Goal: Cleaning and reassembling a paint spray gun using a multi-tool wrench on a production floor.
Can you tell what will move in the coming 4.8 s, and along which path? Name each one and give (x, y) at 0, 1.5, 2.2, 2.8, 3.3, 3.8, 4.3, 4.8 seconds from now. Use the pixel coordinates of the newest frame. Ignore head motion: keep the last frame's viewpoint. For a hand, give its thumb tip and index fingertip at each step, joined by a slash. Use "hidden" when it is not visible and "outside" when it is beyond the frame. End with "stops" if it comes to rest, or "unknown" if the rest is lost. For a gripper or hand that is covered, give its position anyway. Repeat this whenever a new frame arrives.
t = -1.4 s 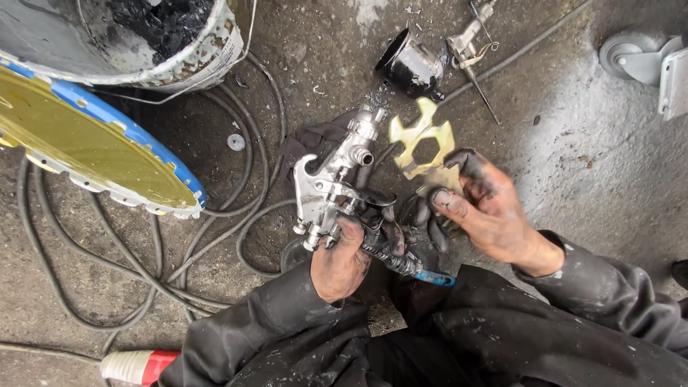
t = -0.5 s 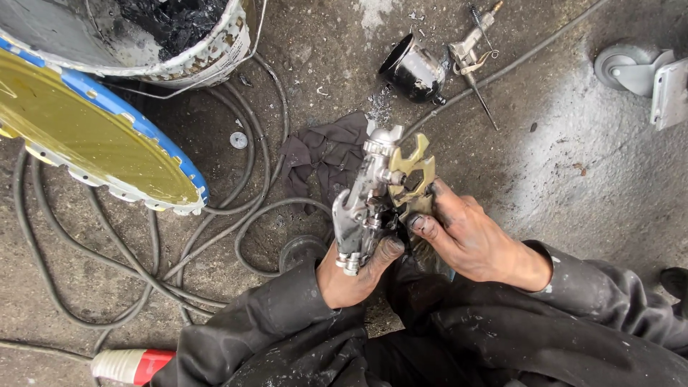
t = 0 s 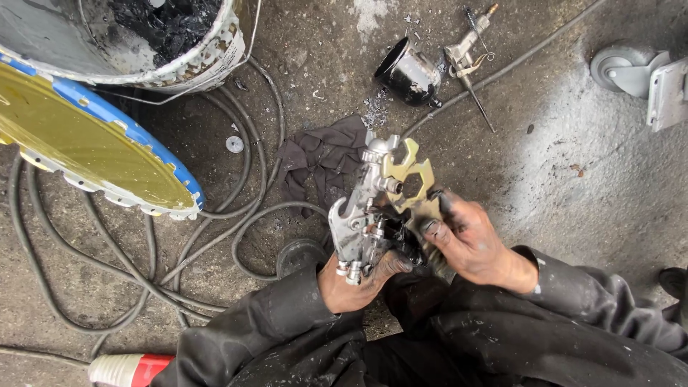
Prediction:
silver paint spray gun with blue hose: (360, 210) (362, 212) (362, 227) (355, 226) (357, 236) (354, 254) (351, 203) (316, 189)
flat brass-colored multi-tool wrench: (419, 204) (420, 206) (419, 219) (414, 217) (421, 227) (418, 233) (422, 194) (449, 173)
left hand: (404, 256)/(402, 209) (432, 248)/(427, 209) (426, 266)/(426, 221) (431, 259)/(412, 204) (405, 275)/(415, 240) (409, 277)/(411, 238) (409, 265)/(414, 225) (329, 221)/(329, 192)
right hand: (426, 224)/(420, 225) (421, 234)/(408, 211) (418, 241)/(404, 214) (405, 223)/(406, 221) (420, 243)/(414, 239) (413, 250)/(402, 232) (425, 219)/(413, 202) (442, 203)/(430, 183)

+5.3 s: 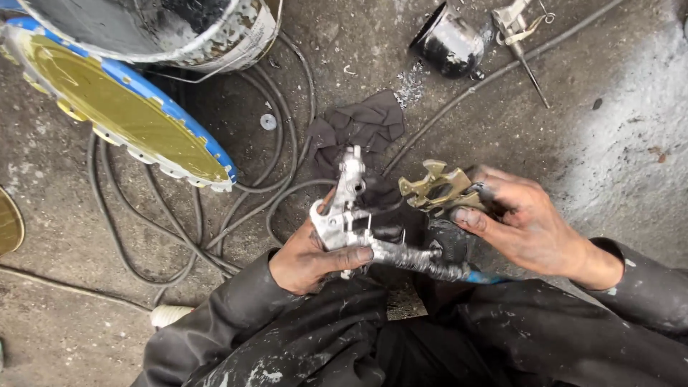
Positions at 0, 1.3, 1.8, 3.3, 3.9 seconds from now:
silver paint spray gun with blue hose: (342, 215) (375, 227) (374, 230) (379, 223) (372, 212)
flat brass-colored multi-tool wrench: (457, 196) (447, 204) (446, 209) (499, 181) (429, 220)
left hand: (361, 263)/(358, 196) (396, 265)/(410, 233) (396, 263)/(407, 237) (396, 265)/(400, 241) (400, 240)/(407, 208)
right hand: (461, 222)/(453, 190) (459, 228)/(452, 220) (448, 232)/(440, 217) (488, 222)/(474, 214) (434, 243)/(419, 230)

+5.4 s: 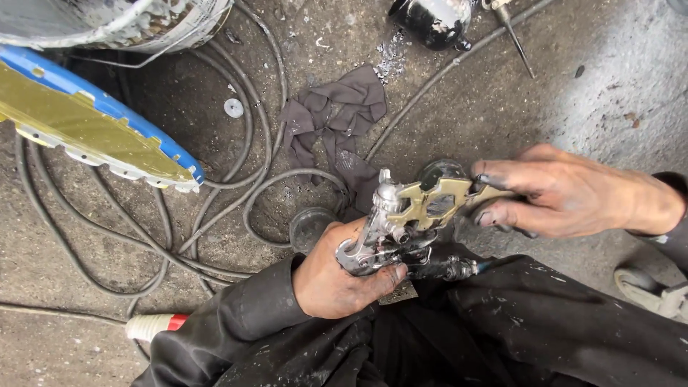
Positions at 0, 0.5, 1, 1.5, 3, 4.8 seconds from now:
silver paint spray gun with blue hose: (373, 236) (371, 239) (371, 245) (365, 238) (379, 218) (358, 226)
flat brass-colored multi-tool wrench: (462, 198) (449, 216) (447, 226) (440, 213) (477, 136) (430, 152)
left hand: (397, 274)/(405, 246) (393, 273)/(403, 247) (394, 278)/(398, 260) (389, 273)/(401, 246) (397, 261)/(400, 241) (378, 239)/(362, 259)
right hand: (493, 217)/(478, 205) (457, 248)/(437, 207) (461, 258)/(449, 207) (462, 243)/(433, 187) (457, 214)/(468, 150) (459, 222)/(489, 206)

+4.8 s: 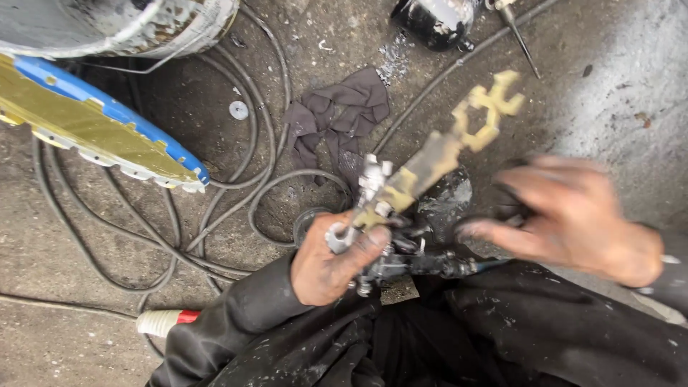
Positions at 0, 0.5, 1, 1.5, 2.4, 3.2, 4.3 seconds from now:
silver paint spray gun with blue hose: (363, 228) (355, 193) (365, 169) (366, 198) (363, 200) (362, 328) (326, 321)
flat brass-colored multi-tool wrench: (435, 156) (460, 154) (497, 149) (478, 231) (467, 237) (508, 345) (462, 349)
left hand: (382, 241)/(367, 260) (341, 261)/(358, 174) (378, 194)/(415, 190) (363, 252)/(379, 176) (367, 230)/(369, 239) outside/(365, 272) outside/(347, 356)
right hand: (466, 226)/(496, 210) (480, 168)/(500, 119) (513, 188)/(530, 135) (494, 262)/(497, 267) (477, 263)/(483, 281) (537, 383)/outside outside

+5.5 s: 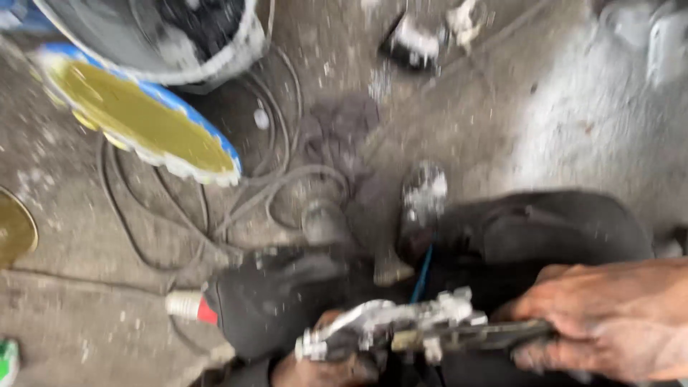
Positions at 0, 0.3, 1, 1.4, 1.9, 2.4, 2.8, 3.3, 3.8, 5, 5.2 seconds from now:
silver paint spray gun with blue hose: (371, 325) (349, 281) (233, 214) (251, 243) (255, 267) (316, 266) (378, 301) (401, 297) (414, 234) (341, 132) (348, 143)
flat brass-colored multi-tool wrench: (484, 336) (467, 278) (537, 273) (405, 246) (367, 224) (433, 266) (517, 271) (550, 265) (540, 218) (411, 141) (407, 155)
left hand: (373, 355)/(392, 315) (344, 330)/(368, 314) (245, 272)/(322, 241) (252, 309)/(324, 337) (261, 329)/(331, 328) (334, 324)/(363, 299) (395, 348)/(411, 304) (424, 357)/(425, 274) (421, 274)/(428, 228) (354, 173)/(379, 181) (360, 184)/(381, 208)
right hand: (530, 354)/(519, 333) (504, 305)/(527, 326) (599, 334)/(583, 335) (430, 290)/(462, 291) (394, 253)/(393, 248) (441, 304)/(464, 318) (543, 295)/(546, 284) (596, 279)/(593, 234) (573, 241)/(621, 234) (417, 163)/(410, 181) (412, 179)/(417, 211)

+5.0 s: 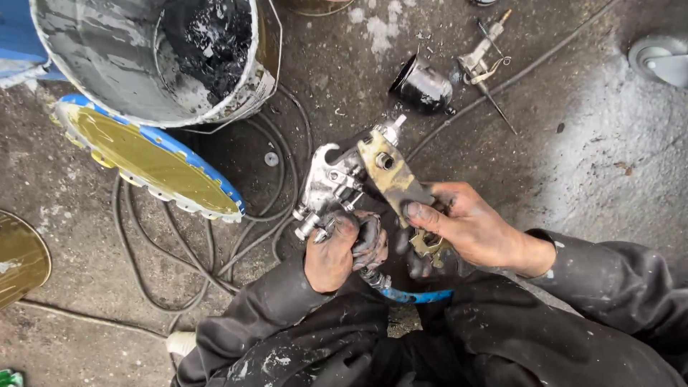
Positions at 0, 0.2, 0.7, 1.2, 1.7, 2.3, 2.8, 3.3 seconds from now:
silver paint spray gun with blue hose: (338, 185) (342, 196) (352, 223) (368, 219) (331, 192) (336, 198) (341, 205) (361, 218)
flat brass-colored multi-tool wrench: (403, 193) (401, 205) (411, 241) (470, 222) (405, 206) (394, 206) (422, 192) (458, 201)
left hand: (349, 224)/(375, 229) (352, 236)/(376, 257) (357, 259)/(379, 275) (360, 244)/(353, 266) (341, 220)/(358, 260) (348, 234)/(375, 259) (356, 240)/(368, 271) (373, 260)/(369, 198)
right hand: (408, 215)/(403, 231) (406, 229)/(413, 259) (414, 258)/(427, 287) (502, 229)/(541, 224) (416, 218)/(419, 245) (401, 217)/(397, 234) (435, 199)/(428, 208) (510, 220)/(505, 220)

